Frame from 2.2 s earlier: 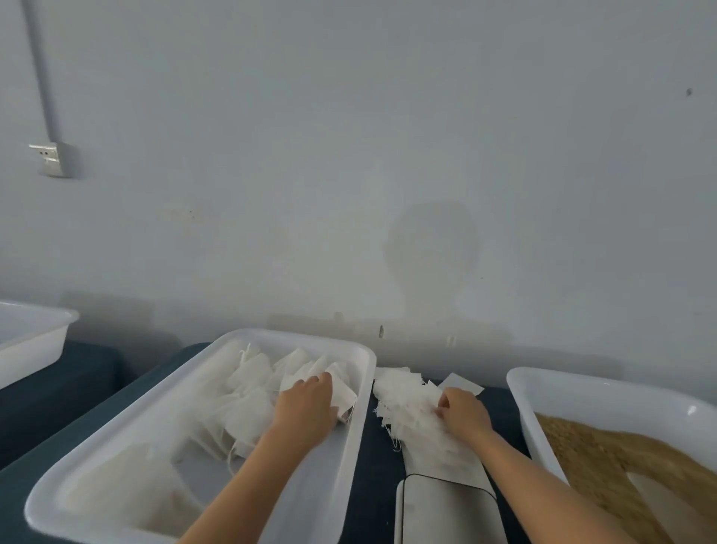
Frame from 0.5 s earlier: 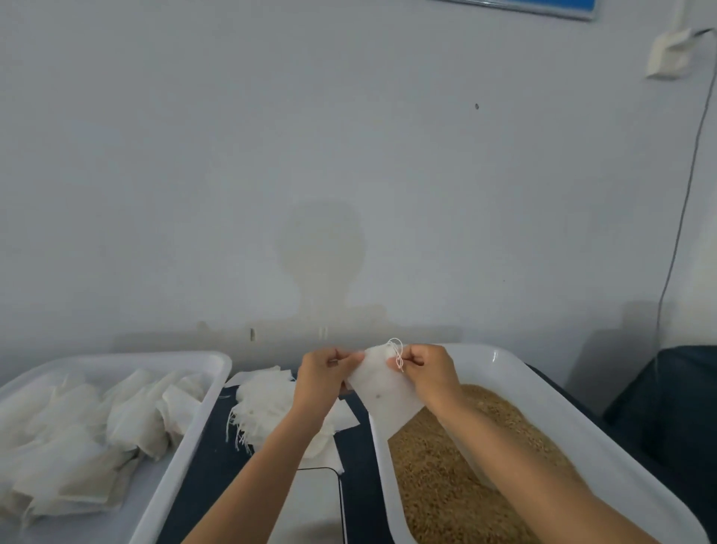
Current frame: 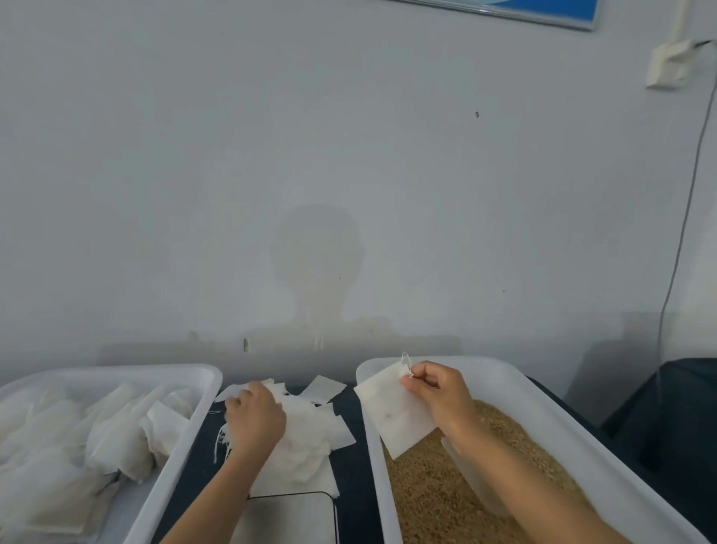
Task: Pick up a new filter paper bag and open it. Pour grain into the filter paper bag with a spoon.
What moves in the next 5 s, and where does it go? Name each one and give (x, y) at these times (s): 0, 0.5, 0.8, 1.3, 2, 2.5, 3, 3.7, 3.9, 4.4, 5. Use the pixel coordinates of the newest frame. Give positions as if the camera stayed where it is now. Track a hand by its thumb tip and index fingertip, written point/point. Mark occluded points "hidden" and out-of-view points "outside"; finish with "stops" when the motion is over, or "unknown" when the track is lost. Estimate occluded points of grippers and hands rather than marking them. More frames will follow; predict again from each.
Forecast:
white filter paper bag: (395, 408) (472, 449) (461, 458) (465, 460) (466, 461) (459, 439) (463, 429) (415, 397) (424, 396) (425, 425) (439, 452)
clear plastic scoop: (476, 480) (476, 480) (476, 480) (476, 480) (476, 480) (476, 480) (476, 480) (496, 453) (508, 471) (494, 481) (500, 435)
left hand: (271, 401)/(260, 396) (462, 405)/(453, 418) (454, 424)/(457, 439) (462, 420)/(466, 439) (463, 431)/(473, 445) (451, 425)/(454, 439) (481, 437)/(463, 441) (430, 399)/(431, 395) (426, 405)/(433, 401) (416, 428)/(432, 420) (447, 445)/(447, 444)
right hand: (401, 377)/(404, 388) (461, 406)/(461, 421) (456, 410)/(449, 438) (458, 415)/(441, 429) (456, 415)/(448, 441) (466, 410)/(465, 438) (470, 411)/(471, 441) (525, 460)/(528, 454) (537, 455)/(525, 447) (519, 496)/(524, 492) (528, 440)/(540, 435)

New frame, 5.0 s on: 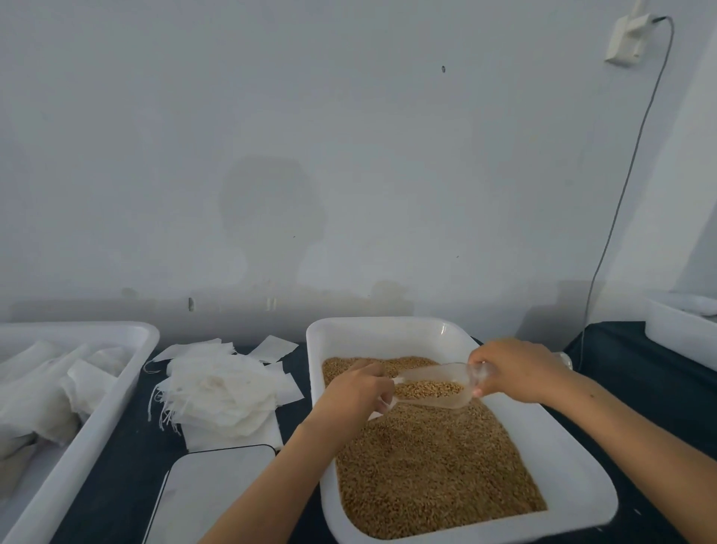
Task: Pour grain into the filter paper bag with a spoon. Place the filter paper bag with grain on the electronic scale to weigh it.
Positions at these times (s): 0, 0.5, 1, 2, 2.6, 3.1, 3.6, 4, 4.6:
white filter paper bag: (382, 404) (381, 407) (371, 395) (392, 387) (217, 454) (220, 478) (223, 480) stops
clear plastic scoop: (439, 386) (430, 372) (445, 369) (420, 430) stops
left hand: (390, 397)/(390, 396) (392, 396)/(390, 393) (362, 363)/(364, 368) (388, 354)/(394, 358) (203, 442)/(159, 477) (173, 448)/(160, 441) (131, 467)/(139, 454) (145, 467)/(151, 456) (225, 426)/(229, 422)
right hand: (464, 390)/(475, 385) (466, 355)/(465, 358) (474, 366)/(485, 363) (390, 396)/(392, 373) (226, 432)/(240, 447) (252, 442)/(251, 428) (279, 446)/(273, 436) (272, 443)/(267, 431) (249, 441)/(245, 424)

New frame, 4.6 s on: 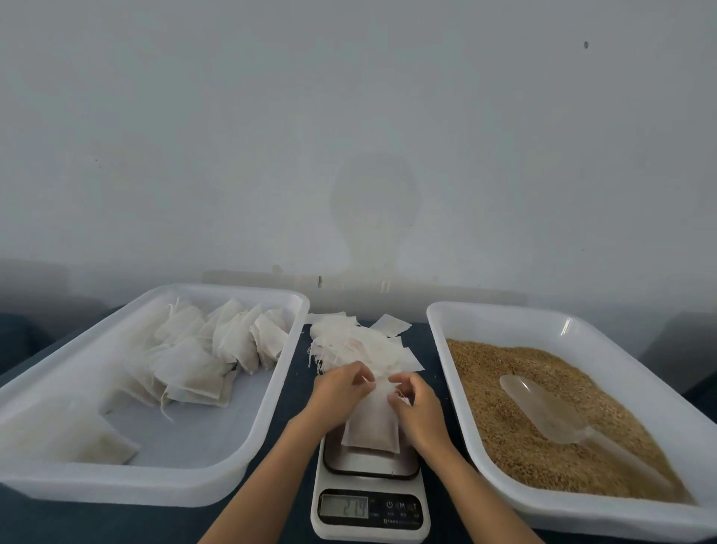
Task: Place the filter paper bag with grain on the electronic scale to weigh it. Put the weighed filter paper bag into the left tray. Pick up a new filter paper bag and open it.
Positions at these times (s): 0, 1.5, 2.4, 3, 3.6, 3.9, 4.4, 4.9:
white filter paper bag: (374, 419) (91, 431) (98, 435) (98, 435) hidden hidden hidden hidden
white filter paper bag: hidden hidden (362, 344) (394, 306) (545, 373) (528, 387) (537, 396) (537, 385)
left hand: (371, 378)/(372, 377) (81, 423)/(71, 416) (283, 340)/(278, 340) (308, 320)/(304, 314) (527, 328)/(520, 346) (525, 369)/(525, 376) (551, 364)/(548, 392) (523, 367)/(536, 367)
right hand: (390, 394)/(386, 380) (123, 454)/(126, 452) (358, 350)/(377, 337) (413, 300)/(414, 305) (543, 357)/(525, 362) (547, 376)/(553, 377) (541, 358)/(528, 377) (544, 384)/(550, 399)

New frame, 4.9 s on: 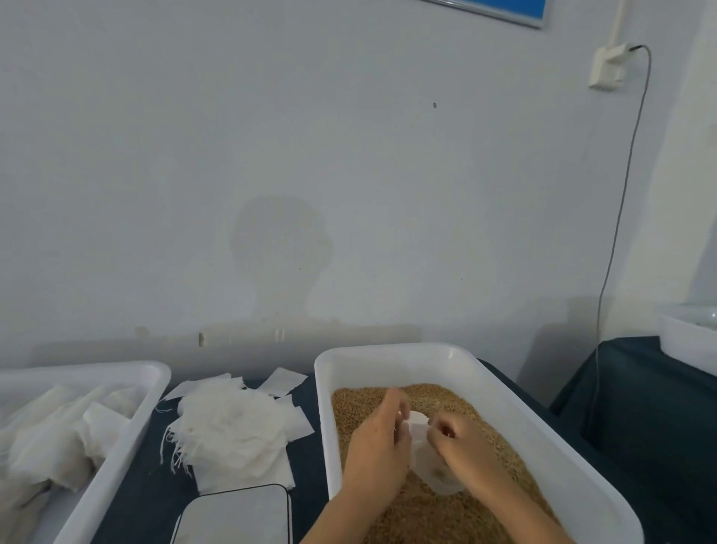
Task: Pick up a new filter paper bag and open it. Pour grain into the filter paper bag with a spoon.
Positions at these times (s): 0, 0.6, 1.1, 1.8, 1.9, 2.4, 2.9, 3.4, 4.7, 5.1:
white filter paper bag: (414, 437) (411, 424) (378, 423) (386, 416) (382, 411) (400, 444) (404, 444) (403, 433) (287, 432) (233, 503)
clear plastic scoop: (441, 473) (441, 473) (454, 435) (430, 481) (435, 482) (458, 415) (452, 419) (441, 398) (428, 442) (428, 442)
left hand: (399, 420)/(408, 420) (417, 447)/(417, 441) (372, 397)/(377, 393) (378, 422)/(391, 408) (370, 420)/(386, 405) (398, 432)/(401, 430) (417, 443)/(407, 427) (411, 437)/(397, 426) (272, 422)/(258, 421) (222, 490)/(194, 515)
right hand: (425, 431)/(429, 449) (440, 458)/(459, 432) (487, 430)/(485, 425) (451, 474)/(452, 471) (458, 487)/(460, 478) (495, 430)/(497, 425) (486, 414)/(492, 407) (485, 353)/(476, 369) (287, 412)/(285, 414) (231, 478)/(240, 485)

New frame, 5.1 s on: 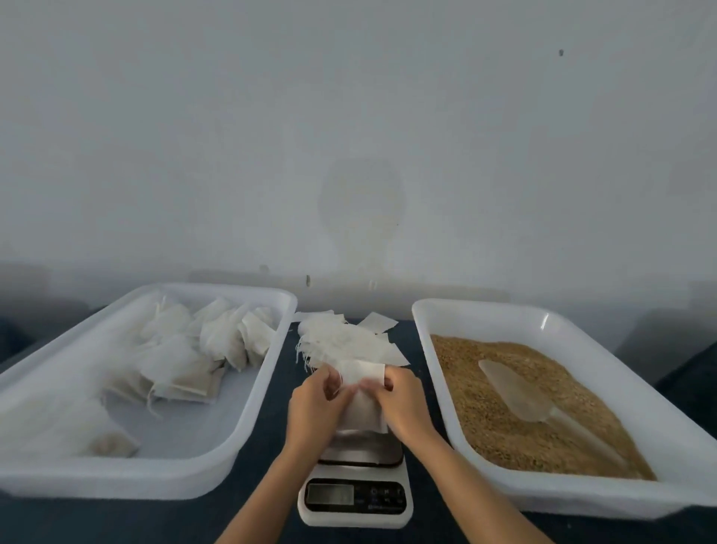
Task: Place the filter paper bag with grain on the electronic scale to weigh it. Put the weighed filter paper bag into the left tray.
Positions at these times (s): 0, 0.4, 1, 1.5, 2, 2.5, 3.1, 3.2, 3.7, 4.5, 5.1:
white filter paper bag: (361, 395) (358, 403) (357, 405) (357, 405) (353, 391) (203, 372) (122, 419) (128, 421) (99, 431) stops
white filter paper bag: hidden hidden hidden hidden hidden hidden hidden hidden hidden (361, 346) (418, 306)
left hand: (353, 384)/(337, 394) (330, 381)/(323, 380) (295, 396)/(300, 393) (314, 384)/(314, 378) (355, 367)/(347, 360) (194, 348)/(189, 340) (108, 409)/(106, 388) (125, 383)/(117, 375) (235, 334)/(234, 337) (241, 342)/(238, 352) (319, 318)/(321, 311)
right hand: (359, 377)/(364, 385) (382, 376)/(378, 364) (403, 395)/(400, 383) (392, 383)/(389, 376) (356, 360)/(358, 342) (226, 339)/(216, 328) (132, 454)/(126, 459) (147, 438)/(131, 445) (358, 324)/(351, 323) (381, 345)/(375, 348) (438, 294)/(440, 295)

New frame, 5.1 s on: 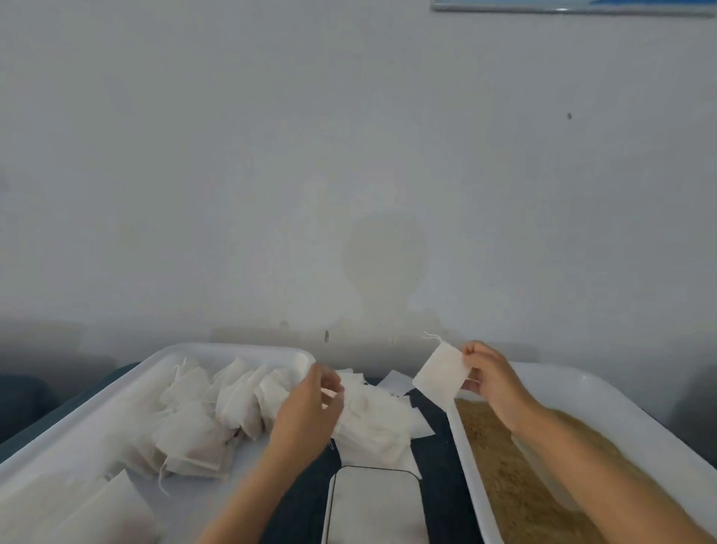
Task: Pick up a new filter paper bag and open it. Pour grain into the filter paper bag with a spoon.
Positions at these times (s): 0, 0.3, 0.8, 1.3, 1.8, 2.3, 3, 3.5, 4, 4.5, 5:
white filter paper bag: (441, 375) (540, 420) (550, 466) (559, 488) (549, 458) (547, 440) (514, 428) (512, 421) (527, 440) (548, 455) (548, 468)
clear plastic scoop: (551, 477) (551, 477) (551, 477) (551, 477) (551, 477) (551, 477) (580, 459) (578, 492) (619, 475) (614, 456) (600, 441)
left hand: (338, 390)/(339, 382) (487, 392)/(508, 413) (546, 441)/(540, 449) (562, 448)/(563, 457) (532, 446)/(533, 438) (548, 442)/(549, 442) (509, 448)/(520, 415) (510, 440)/(523, 412) (507, 443)/(525, 427) (550, 462)/(543, 451) (554, 469)/(547, 455)
right hand: (462, 361)/(465, 364) (569, 405)/(562, 404) (565, 428)/(569, 451) (551, 436)/(552, 461) (561, 441)/(564, 463) (593, 449)/(588, 452) (636, 472)/(615, 468) (620, 488)/(617, 497) (668, 495)/(699, 506) (655, 460)/(669, 461) (657, 405)/(651, 418)

